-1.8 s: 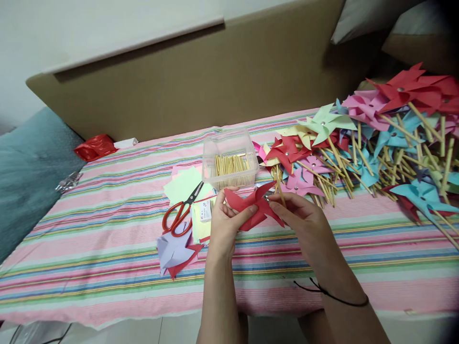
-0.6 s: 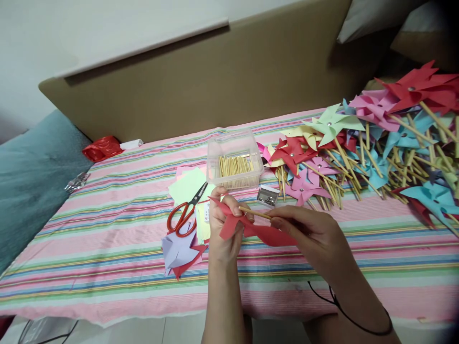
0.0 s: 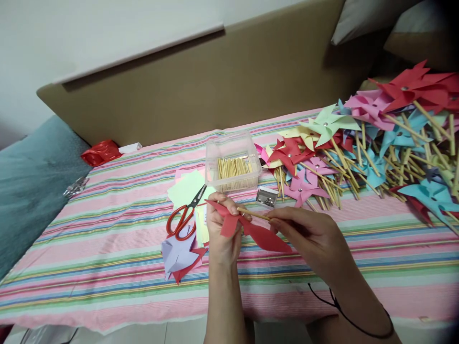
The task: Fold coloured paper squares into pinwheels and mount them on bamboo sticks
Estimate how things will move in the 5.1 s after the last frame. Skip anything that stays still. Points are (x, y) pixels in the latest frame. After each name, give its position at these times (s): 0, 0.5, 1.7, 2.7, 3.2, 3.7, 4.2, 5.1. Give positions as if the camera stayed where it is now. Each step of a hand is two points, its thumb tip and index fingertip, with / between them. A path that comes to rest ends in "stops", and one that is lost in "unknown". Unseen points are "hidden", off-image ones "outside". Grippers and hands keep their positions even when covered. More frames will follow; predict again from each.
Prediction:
red paper pinwheel: (242, 223) (246, 224) (244, 225) (243, 225) (241, 224) (243, 227) (239, 229) (229, 197)
left hand: (243, 215)/(223, 201) (239, 215)/(224, 196) (240, 214)/(222, 193) (239, 212)/(219, 195) (237, 215)/(218, 198) (241, 218)/(219, 195) (234, 217)/(213, 192) (230, 195)/(207, 194)

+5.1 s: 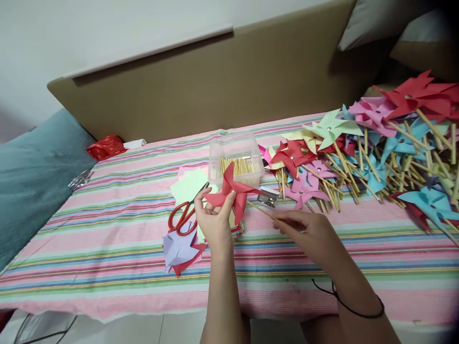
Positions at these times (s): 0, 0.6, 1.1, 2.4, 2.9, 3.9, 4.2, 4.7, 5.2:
red paper pinwheel: (232, 194) (244, 188) (241, 188) (241, 167) (242, 177) (242, 182) (241, 183) (240, 184) (237, 186)
bamboo stick: (267, 213) (271, 208) (269, 208) (261, 199) (270, 203) (271, 207) stops
left hand: (232, 192)/(210, 190) (244, 196)/(228, 190) (244, 198)/(229, 192) (263, 193)/(261, 194) (247, 194)/(249, 197) (242, 193)/(240, 199) (244, 194)/(242, 203) (243, 194)/(240, 195) (241, 193)/(236, 194)
right hand: (275, 222)/(270, 222) (281, 217)/(274, 216) (279, 219)/(272, 216) (268, 213)/(266, 218) (281, 214)/(278, 218) stops

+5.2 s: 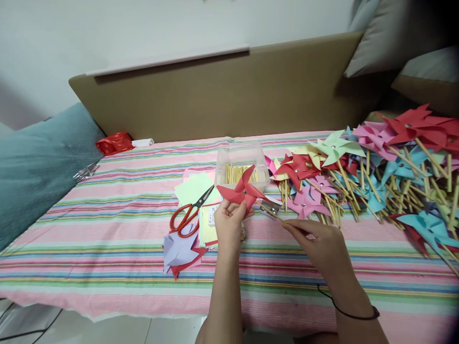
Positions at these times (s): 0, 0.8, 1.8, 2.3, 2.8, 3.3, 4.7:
red paper pinwheel: (245, 192) (251, 189) (249, 193) (245, 204) (244, 208) (249, 198) (249, 198)
left hand: (249, 199)/(243, 199) (242, 196)/(237, 192) (245, 197)/(236, 195) (237, 198)/(228, 193) (239, 201)/(226, 193) (242, 202)/(229, 194) (243, 202)/(235, 197)
right hand: (288, 224)/(282, 225) (291, 223)/(285, 225) (287, 227)/(281, 227) (290, 228)/(284, 228) (293, 226)/(288, 227) (296, 224)/(292, 226) (297, 226)/(290, 226)

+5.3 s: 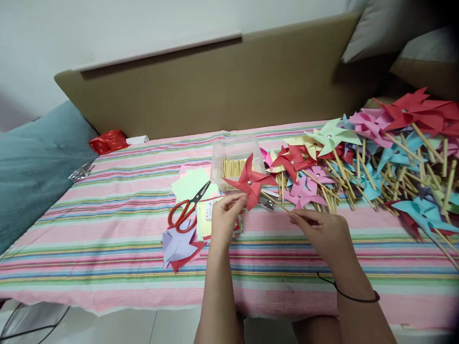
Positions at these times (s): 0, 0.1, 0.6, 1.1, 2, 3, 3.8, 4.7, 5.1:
red paper pinwheel: (250, 183) (250, 182) (249, 184) (249, 182) (244, 185) (247, 186) (270, 166) outside outside
bamboo stick: (278, 204) (278, 204) (278, 205) (278, 204) (275, 207) (278, 206) (296, 190) outside outside
left hand: (248, 196)/(249, 196) (250, 197)/(251, 196) (250, 199)/(243, 196) (249, 198)/(241, 195) (260, 201)/(249, 199) (249, 199)/(241, 197) (250, 190)/(244, 192) (274, 197)/(264, 196) (265, 196)/(257, 194)
right hand: (292, 214)/(288, 217) (293, 214)/(288, 218) (293, 215)/(287, 217) (294, 214)/(288, 216) (288, 215)/(284, 217) (294, 215)/(288, 217) (316, 206)/(308, 211) outside outside

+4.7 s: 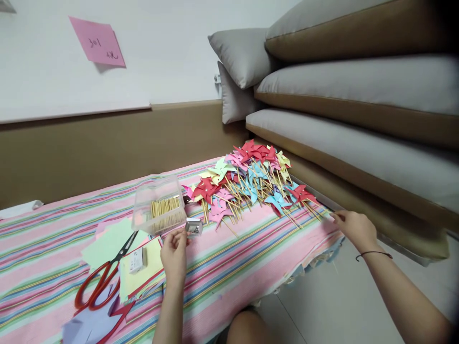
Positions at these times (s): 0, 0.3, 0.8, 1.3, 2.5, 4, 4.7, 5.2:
pale yellow slit paper square: (143, 269) (143, 269) (143, 269) (143, 269) (143, 269) (142, 272) (165, 240) (169, 245)
small white labelled box: (137, 259) (137, 259) (137, 259) hidden (142, 265) (127, 268) (142, 267) (141, 267)
left hand: (188, 230)/(184, 231) (183, 231)/(180, 231) (158, 238)/(156, 238) (157, 238)/(154, 238) (152, 269)/(137, 261) (130, 266)/(126, 261) (150, 272)/(140, 257) (154, 240)/(157, 238)
right hand: (333, 214)/(332, 219) (323, 208)/(322, 208) unknown

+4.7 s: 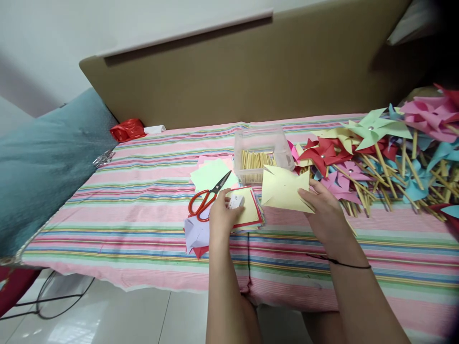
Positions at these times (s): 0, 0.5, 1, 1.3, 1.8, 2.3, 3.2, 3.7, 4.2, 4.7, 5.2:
pale yellow slit paper square: (285, 189) (303, 198) (348, 197) (345, 204) (362, 199) (376, 201) (326, 195) (319, 194) (321, 196) (323, 198) (327, 199)
small white labelled box: (235, 201) (239, 201) (245, 202) stops
left hand: (242, 208)/(233, 191) (267, 182)/(262, 181) (277, 177)/(292, 188) (310, 199)/(300, 190) (305, 200)/(299, 196) (297, 201)/(299, 202) (309, 195)/(297, 187) (300, 196)/(289, 191) (300, 203)/(293, 195) (301, 206)/(296, 197) (308, 207)/(299, 194)
right hand: (297, 190)/(299, 182) (302, 198)/(310, 181) (341, 202)/(342, 211) (338, 202)/(333, 208) (329, 201)/(337, 181) (345, 199)/(347, 198) (318, 192)/(319, 193) (322, 205)/(315, 203) (320, 206)/(315, 205) (311, 198)/(315, 195) (309, 198)/(329, 184)

